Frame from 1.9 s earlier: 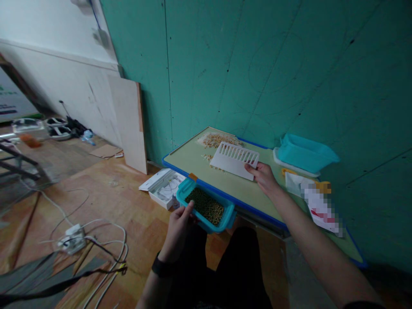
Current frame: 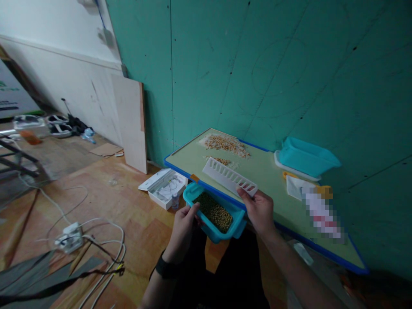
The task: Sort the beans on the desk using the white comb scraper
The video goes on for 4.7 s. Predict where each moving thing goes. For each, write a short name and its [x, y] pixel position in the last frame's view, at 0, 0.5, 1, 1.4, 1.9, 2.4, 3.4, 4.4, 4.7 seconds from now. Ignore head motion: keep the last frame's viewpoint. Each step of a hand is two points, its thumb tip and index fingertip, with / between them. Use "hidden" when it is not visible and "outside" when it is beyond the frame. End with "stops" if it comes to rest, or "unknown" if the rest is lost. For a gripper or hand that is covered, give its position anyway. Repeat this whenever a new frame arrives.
white slotted comb scraper: [230, 179] [215, 181] [248, 179] [246, 180] [234, 170] [236, 166] [246, 159] [259, 162] [256, 159]
right hand: [238, 190]/[236, 187] [237, 196]/[223, 186] [258, 192]/[253, 187] [247, 189]/[246, 196] [231, 182]/[230, 181] [233, 178]/[232, 175] [245, 168]/[245, 166] [264, 168]/[266, 163] [262, 162]/[264, 160]

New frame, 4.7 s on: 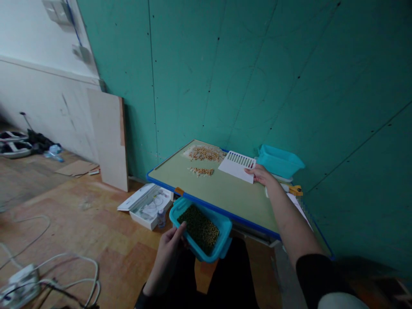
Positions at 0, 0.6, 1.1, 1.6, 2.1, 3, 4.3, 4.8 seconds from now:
white slotted comb scraper: [238, 167] [227, 160] [224, 162] [222, 163] [220, 164] [217, 167] [214, 172] [236, 175]
right hand: [242, 169]/[244, 167] [231, 164]/[234, 164] [229, 166]/[232, 164] [228, 167]/[230, 166] [226, 168]/[228, 167] [224, 171]/[225, 168] [223, 175]/[223, 172] [242, 181]/[244, 179]

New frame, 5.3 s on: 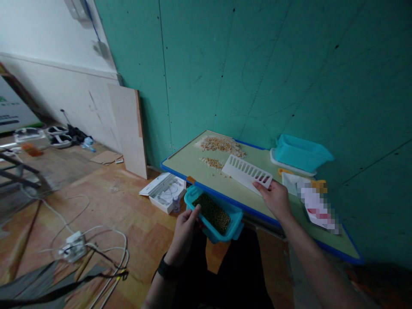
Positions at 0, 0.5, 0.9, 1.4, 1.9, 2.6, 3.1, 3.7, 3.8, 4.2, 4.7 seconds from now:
white slotted comb scraper: [247, 174] [233, 178] [242, 178] [250, 174] [243, 185] [245, 163] [246, 164] [243, 166] [242, 167] [239, 169] [237, 171]
left hand: [200, 206]/[198, 220] [195, 198]/[193, 212] [196, 198]/[194, 213] [197, 200]/[195, 214] [195, 199]/[193, 214] [198, 207]/[197, 222] stops
right hand: [254, 182]/[255, 182] [242, 186]/[241, 185] [250, 185]/[250, 184] [258, 182]/[259, 182] [251, 191]/[251, 190] [252, 169]/[253, 167] [252, 169]/[253, 168] [250, 172]/[251, 170] [249, 172]/[251, 171] [248, 174]/[249, 172] [247, 176]/[247, 175]

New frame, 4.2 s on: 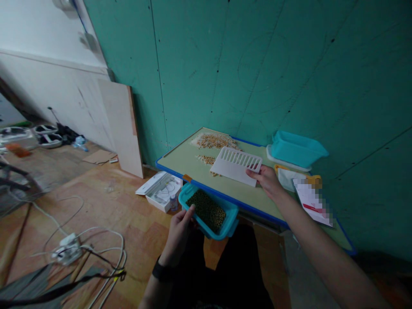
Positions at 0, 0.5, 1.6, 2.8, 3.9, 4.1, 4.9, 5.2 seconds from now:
white slotted comb scraper: [236, 166] [234, 168] [238, 183] [227, 160] [243, 176] [235, 179] [232, 169] [231, 167]
left hand: [194, 206]/[193, 220] [194, 206]/[193, 220] [191, 201]/[191, 215] [187, 204]/[187, 218] stops
right hand: [245, 171]/[246, 169] [244, 173]/[244, 172] [246, 190]/[246, 189] [233, 168]/[234, 168] [248, 188]/[250, 195] [237, 189]/[240, 199] [233, 179]/[236, 189] [233, 176]/[235, 183]

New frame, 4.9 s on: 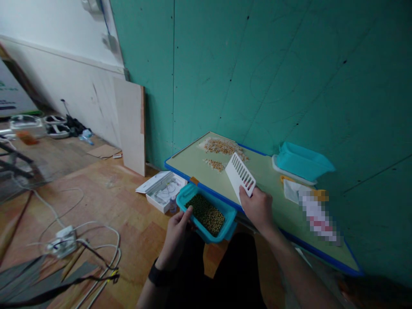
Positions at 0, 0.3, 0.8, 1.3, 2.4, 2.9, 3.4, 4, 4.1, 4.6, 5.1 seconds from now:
white slotted comb scraper: [240, 176] [239, 173] [233, 164] [241, 161] [231, 155] [226, 155] [225, 156] [223, 158] [222, 159] [222, 160] [225, 159]
small pile of yellow beans: [216, 165] [216, 165] [216, 165] [216, 165] [216, 165] [223, 167] [224, 168] [224, 171] stops
right hand: [241, 186]/[243, 196] [240, 183]/[242, 190] [235, 173]/[235, 178] [242, 170]/[242, 173] [236, 159]/[238, 158] [232, 160]/[233, 158] [231, 160]/[231, 158] [228, 162]/[229, 161] [227, 163]/[229, 161] [228, 164]/[229, 161] [232, 163]/[233, 161]

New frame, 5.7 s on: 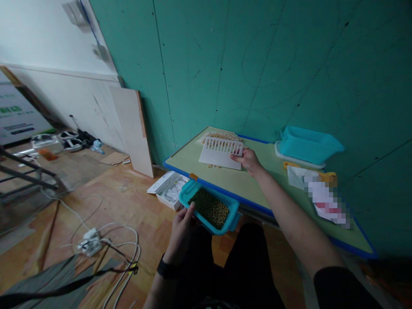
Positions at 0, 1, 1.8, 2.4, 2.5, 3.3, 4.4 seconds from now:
white slotted comb scraper: [221, 153] [222, 168] [223, 150] [222, 151] [222, 152] [220, 153] [216, 159]
small pile of yellow beans: [214, 167] [209, 178] [212, 163] hidden hidden hidden hidden
right hand: [228, 157]/[230, 154] [230, 174]/[231, 173] [229, 154]/[232, 152] [228, 155]/[231, 154] [228, 156]/[231, 153] [227, 157]/[229, 156] [224, 163]/[225, 160]

